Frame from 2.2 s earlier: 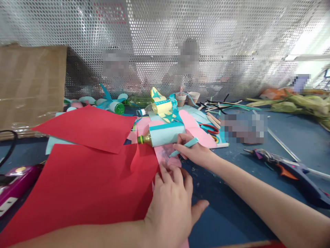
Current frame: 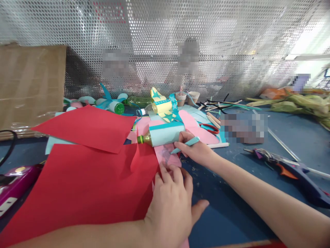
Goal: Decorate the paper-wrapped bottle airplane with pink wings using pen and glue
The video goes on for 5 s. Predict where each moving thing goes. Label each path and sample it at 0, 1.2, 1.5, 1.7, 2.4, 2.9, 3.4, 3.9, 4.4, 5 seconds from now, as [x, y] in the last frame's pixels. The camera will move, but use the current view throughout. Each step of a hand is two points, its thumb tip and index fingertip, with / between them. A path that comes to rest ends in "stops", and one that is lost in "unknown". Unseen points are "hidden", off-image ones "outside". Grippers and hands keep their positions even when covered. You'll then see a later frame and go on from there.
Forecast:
left hand: [203, 198]/[182, 171] [203, 197]/[181, 170] [202, 198]/[181, 171] [203, 199]/[181, 171] [211, 192]/[179, 179] [164, 168]/[169, 166] [175, 179]/[171, 163] [188, 191]/[178, 163] stops
right hand: [175, 144]/[182, 147] [174, 142]/[183, 145] [177, 136]/[182, 143] [176, 145]/[180, 144] [176, 140]/[182, 143] [176, 140]/[182, 142] [174, 141]/[181, 143] stops

